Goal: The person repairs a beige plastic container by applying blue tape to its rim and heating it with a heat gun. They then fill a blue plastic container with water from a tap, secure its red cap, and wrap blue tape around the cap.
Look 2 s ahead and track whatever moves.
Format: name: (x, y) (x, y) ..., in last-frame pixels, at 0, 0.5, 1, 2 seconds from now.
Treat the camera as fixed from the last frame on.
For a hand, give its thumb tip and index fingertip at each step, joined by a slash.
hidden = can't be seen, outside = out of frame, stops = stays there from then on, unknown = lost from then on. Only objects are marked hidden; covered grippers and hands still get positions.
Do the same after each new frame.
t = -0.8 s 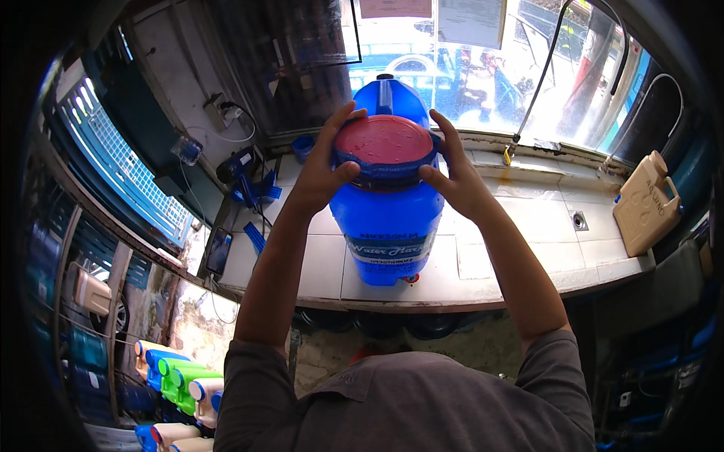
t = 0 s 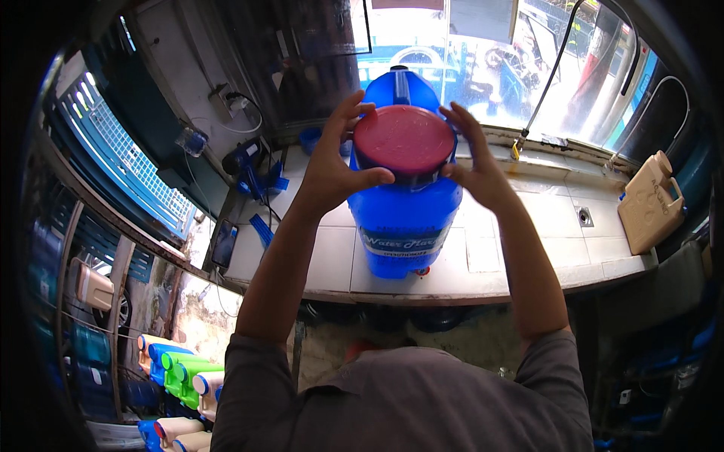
blue tape seal band: (405, 180) (405, 162) stops
left hand: (394, 183)/(363, 96) (321, 211)/(318, 166) (244, 236)/(247, 231) (327, 138)/(321, 137)
right hand: (432, 173)/(454, 104) (465, 162)/(461, 133) (488, 325)/(511, 296) (457, 438)/(465, 432)

